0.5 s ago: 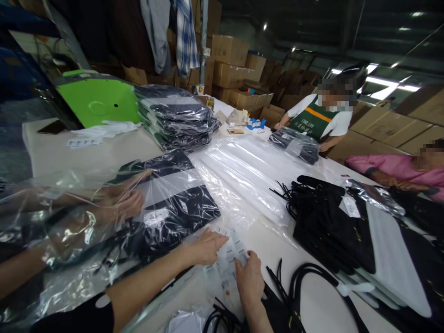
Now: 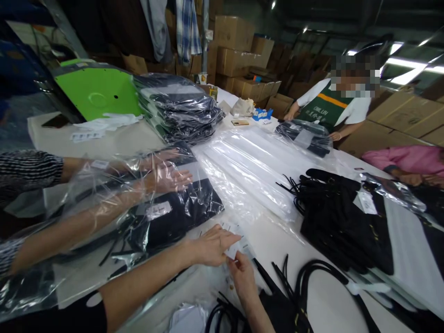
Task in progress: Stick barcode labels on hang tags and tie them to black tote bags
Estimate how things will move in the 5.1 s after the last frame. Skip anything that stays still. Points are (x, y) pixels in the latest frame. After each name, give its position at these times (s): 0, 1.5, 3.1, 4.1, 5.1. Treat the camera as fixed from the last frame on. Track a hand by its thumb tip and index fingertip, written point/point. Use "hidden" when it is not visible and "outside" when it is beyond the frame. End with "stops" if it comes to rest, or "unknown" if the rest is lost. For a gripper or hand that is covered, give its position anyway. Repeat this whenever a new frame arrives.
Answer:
grey rectangular barcode hang tag: (234, 248) (262, 196) outside outside outside
left hand: (223, 251)/(240, 240) (234, 286)/(235, 293) (295, 325)/(297, 325) (284, 315)/(280, 321) outside
right hand: (228, 257)/(227, 255) (257, 201)/(254, 206) outside outside outside

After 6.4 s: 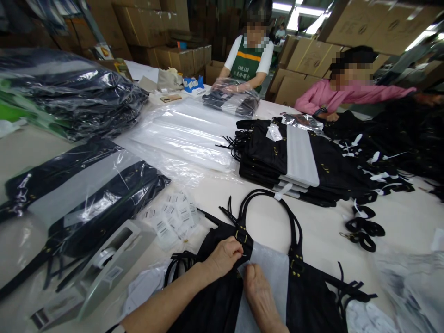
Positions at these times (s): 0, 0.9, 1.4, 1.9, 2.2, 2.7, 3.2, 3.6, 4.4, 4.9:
grey rectangular barcode hang tag: (243, 269) (240, 268) (238, 268) (238, 268) (237, 267) (238, 262) (238, 260) (238, 260) (240, 248) (241, 247)
right hand: (248, 271)/(242, 271) (247, 261)/(246, 256) (246, 260)/(244, 257) (247, 263)/(247, 257) (246, 258)/(245, 259) (246, 250)/(244, 254) (246, 252)/(245, 255) (247, 252)/(246, 254) (242, 249)/(241, 256) (242, 250)/(240, 255)

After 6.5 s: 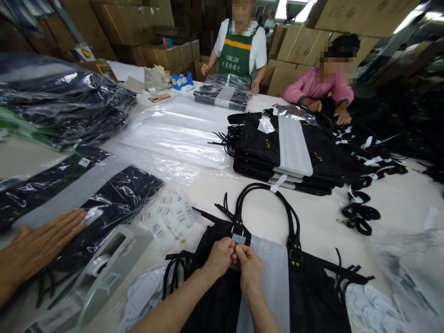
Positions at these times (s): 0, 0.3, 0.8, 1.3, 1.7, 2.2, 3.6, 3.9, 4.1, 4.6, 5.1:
grey rectangular barcode hang tag: (237, 244) (237, 251) (236, 257) (225, 283) hidden hidden (232, 269) stops
white hang tag with string loop: hidden hidden hidden hidden hidden hidden outside outside (273, 306) (255, 263) (260, 269)
left hand: (231, 251)/(234, 254) (224, 258)/(231, 247) (217, 263)/(224, 252) (216, 263)/(227, 253) (226, 277)/(237, 265) (228, 279)/(243, 270) (311, 320)/(318, 326) (273, 305)/(277, 311) (264, 296)/(270, 307) (236, 224)/(235, 225) (245, 225)/(241, 229)
right hand: (236, 247)/(234, 249) (236, 263)/(244, 253) (233, 273)/(234, 272) (221, 303)/(225, 308) (257, 311)/(256, 304) outside/(387, 318) outside unknown

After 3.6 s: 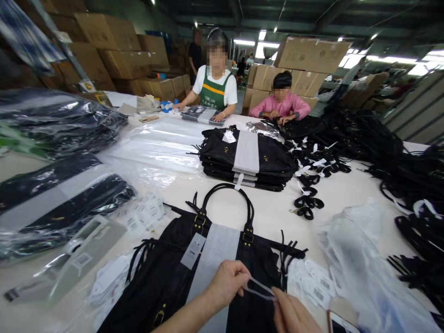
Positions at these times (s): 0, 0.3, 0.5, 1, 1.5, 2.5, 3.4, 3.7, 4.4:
white hang tag with string loop: (262, 290) (225, 296) (217, 269) (206, 237) (211, 243) (220, 254) (198, 246) (196, 243) (196, 238)
left hand: (244, 277)/(250, 281) (217, 268)/(221, 274) (210, 261)/(214, 270) (199, 213)/(200, 215) (207, 214)/(203, 218) (198, 219)/(204, 221) (186, 215)/(190, 217) (181, 215)/(185, 216) (190, 214)/(189, 216)

